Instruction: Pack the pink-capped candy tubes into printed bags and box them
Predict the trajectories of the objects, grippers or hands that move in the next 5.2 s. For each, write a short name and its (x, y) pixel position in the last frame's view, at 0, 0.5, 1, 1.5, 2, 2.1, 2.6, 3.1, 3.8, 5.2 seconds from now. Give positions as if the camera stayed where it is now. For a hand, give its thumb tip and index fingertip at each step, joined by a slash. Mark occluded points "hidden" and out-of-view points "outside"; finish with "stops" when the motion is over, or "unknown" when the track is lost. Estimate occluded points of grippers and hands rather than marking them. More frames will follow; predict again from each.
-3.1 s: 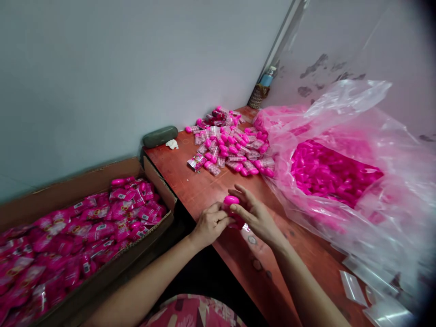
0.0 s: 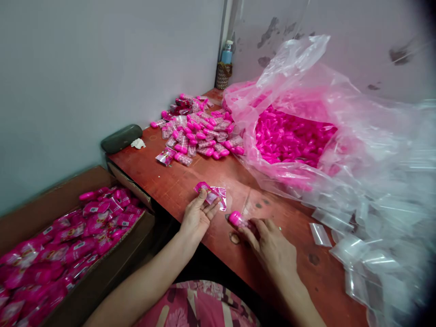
pink-capped candy tube: (238, 222) (230, 219) (224, 218) (226, 215) (227, 217) (226, 218) (224, 216) (210, 206) hidden hidden
pink printed bag: (207, 193) (211, 196) (214, 196) (220, 196) (225, 198) (224, 199) (224, 201) (207, 200) hidden hidden
pink printed bag: hidden hidden hidden hidden hidden hidden hidden hidden (213, 199) (184, 189)
left hand: (206, 191)/(207, 193) (210, 195)/(212, 195) (212, 194)/(217, 200) (225, 200)/(225, 205) (231, 206)/(229, 214) (230, 207)/(229, 215) (228, 208)/(226, 221) (204, 207)/(210, 210) (209, 203)/(214, 196) (182, 185)/(184, 192)
right hand: (242, 228)/(247, 222) (235, 223)/(228, 223) (227, 219)/(222, 220) (226, 221)/(223, 217) (229, 220)/(225, 221) (229, 219)/(224, 223) (229, 216)/(223, 222) (224, 216)/(226, 214) (226, 208)/(225, 209) (215, 162)/(215, 161)

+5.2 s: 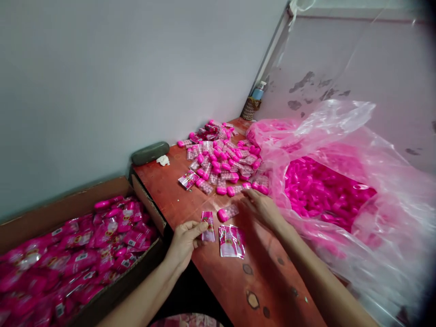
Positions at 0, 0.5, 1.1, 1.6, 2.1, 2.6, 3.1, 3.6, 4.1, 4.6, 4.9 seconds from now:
pink printed bag: (208, 226) (202, 228) (219, 233) (229, 238) (230, 239) (229, 242) (228, 247) (207, 254) hidden hidden hidden
pink-capped candy tube: (228, 213) (236, 228) (229, 253) (233, 256) (233, 258) (232, 263) (230, 258) (209, 257) hidden hidden hidden
left hand: (207, 223)/(206, 229) (200, 224)/(198, 228) (220, 235)/(218, 238) (236, 249)/(234, 256) (238, 255)/(237, 268) (238, 258)/(238, 269) (238, 266)/(234, 283) (223, 279)/(230, 287) (161, 253)/(183, 234) (232, 248)/(234, 239) (231, 248)/(233, 242)
right hand: (241, 200)/(239, 197) (234, 234)/(236, 236) (228, 264)/(225, 262) (231, 266)/(229, 264) (235, 270)/(232, 274) (237, 271)/(231, 270) (239, 272)/(235, 272) (218, 274)/(229, 279) (239, 270)/(243, 277) (250, 263)/(252, 276) (249, 260)/(250, 268)

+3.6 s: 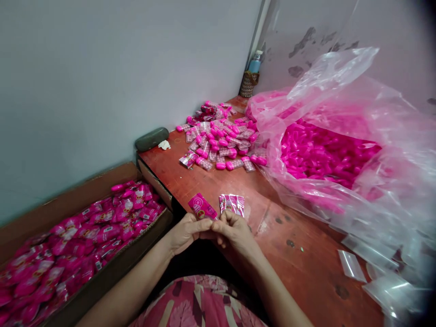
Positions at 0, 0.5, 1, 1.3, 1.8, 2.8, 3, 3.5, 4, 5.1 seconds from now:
pink printed bag: hidden hidden (233, 206) (233, 206) (233, 205) (217, 192) (216, 189) (225, 191) (230, 192) (235, 198)
pink-capped candy tube: (248, 163) (248, 163) (248, 163) (248, 163) (248, 163) (250, 166) (241, 197) (236, 208) (238, 210) (239, 215)
left hand: (214, 221)/(222, 229) (162, 206)/(182, 195) (230, 210)/(232, 203) (229, 210)/(232, 206) (228, 206)/(231, 203) (218, 191)/(217, 196) (215, 189)/(215, 191) (222, 191)/(225, 194) (229, 194)/(231, 199) (240, 209)/(240, 214)
right hand: (213, 223)/(224, 228) (232, 219)/(236, 227) (243, 217)/(247, 228) (243, 215)/(245, 222) (237, 204)/(237, 201) (249, 170)/(249, 176) (243, 199)/(240, 208) (237, 213)/(233, 218) (235, 216)/(231, 220) (234, 219)/(232, 226)

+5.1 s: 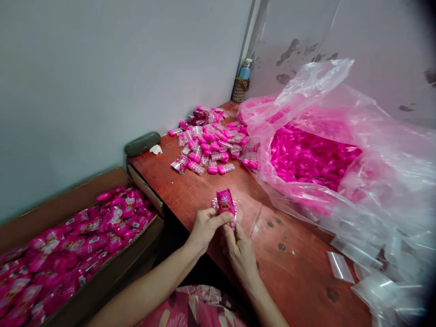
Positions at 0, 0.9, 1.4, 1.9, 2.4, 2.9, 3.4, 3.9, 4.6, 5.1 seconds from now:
pink printed bag: (225, 203) (223, 207) (224, 212) hidden hidden hidden hidden hidden hidden hidden
pink printed bag: hidden hidden hidden (225, 211) (227, 208) (212, 206) (199, 202) (196, 193) (212, 195) (215, 200)
pink-capped candy tube: (226, 168) (226, 168) (226, 168) (226, 168) (226, 168) (226, 168) (225, 167) (220, 205) (218, 215) (220, 215)
left hand: (231, 214)/(231, 220) (228, 216)/(227, 224) (228, 222)/(228, 231) (213, 214)/(213, 199) (221, 217)/(227, 208) (210, 205)/(214, 212) (200, 202)/(201, 207) (194, 192)/(196, 195) (212, 199)/(214, 208) (219, 206)/(220, 214)
right hand: (225, 225)/(223, 232) (223, 225)/(222, 236) (229, 228)/(229, 231) (238, 222)/(236, 232) (232, 215)/(234, 207) (225, 211)/(229, 205) (228, 168)/(222, 164) (220, 208)/(220, 213) (216, 219)/(214, 219) (221, 220)/(221, 218)

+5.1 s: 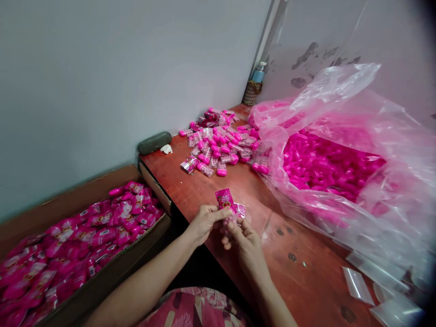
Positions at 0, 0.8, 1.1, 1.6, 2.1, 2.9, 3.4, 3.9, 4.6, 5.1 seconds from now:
pink printed bag: hidden (237, 216) (237, 216) (236, 216) (234, 216) (237, 215) (239, 214) (246, 217) (211, 216) (197, 209)
crumpled white cloth scrap: (166, 149) (166, 149) (166, 149) (166, 149) (166, 148) (166, 150) (165, 164) stops
left hand: (230, 209)/(230, 217) (201, 208)/(203, 197) (236, 218)/(241, 213) (196, 172)/(196, 162) (167, 149)/(169, 149) (169, 149)/(169, 148) (177, 180)/(176, 169) (186, 249)/(183, 235) (211, 221)/(215, 228) (197, 209)/(200, 216)
right hand: (231, 224)/(230, 222) (246, 218)/(245, 223) (253, 220)/(251, 225) (243, 214)/(246, 206) (241, 215)/(242, 211) unknown

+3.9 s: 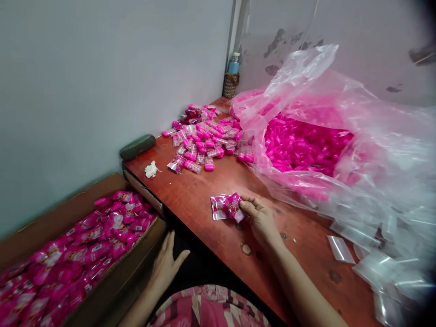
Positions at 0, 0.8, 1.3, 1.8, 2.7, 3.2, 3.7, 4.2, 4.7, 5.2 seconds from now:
pink printed bag: (234, 207) (199, 212) (185, 208) (166, 232) (175, 227) (195, 222) (195, 215) (197, 210) (209, 207) (214, 206)
pink-capped candy tube: (209, 164) (209, 164) (209, 165) (221, 181) (205, 206) (218, 205) (228, 219) (217, 228) (219, 224) (221, 223)
left hand: (183, 248)/(178, 235) (201, 217)/(206, 222) (187, 208)/(191, 214) (176, 223)/(181, 228) (169, 262)/(174, 268) (200, 218)/(204, 225) (201, 209)/(201, 216) (200, 204)/(202, 208) (215, 211)/(216, 214) (222, 216)/(224, 222)
right hand: (241, 202)/(241, 198) (210, 211)/(211, 207) (214, 163)/(203, 160) (214, 184)/(217, 181) (188, 217)/(201, 216) (203, 213)/(212, 212) (222, 225)/(219, 223) (210, 236)/(212, 234) (213, 229)/(213, 230) (218, 227)/(216, 233)

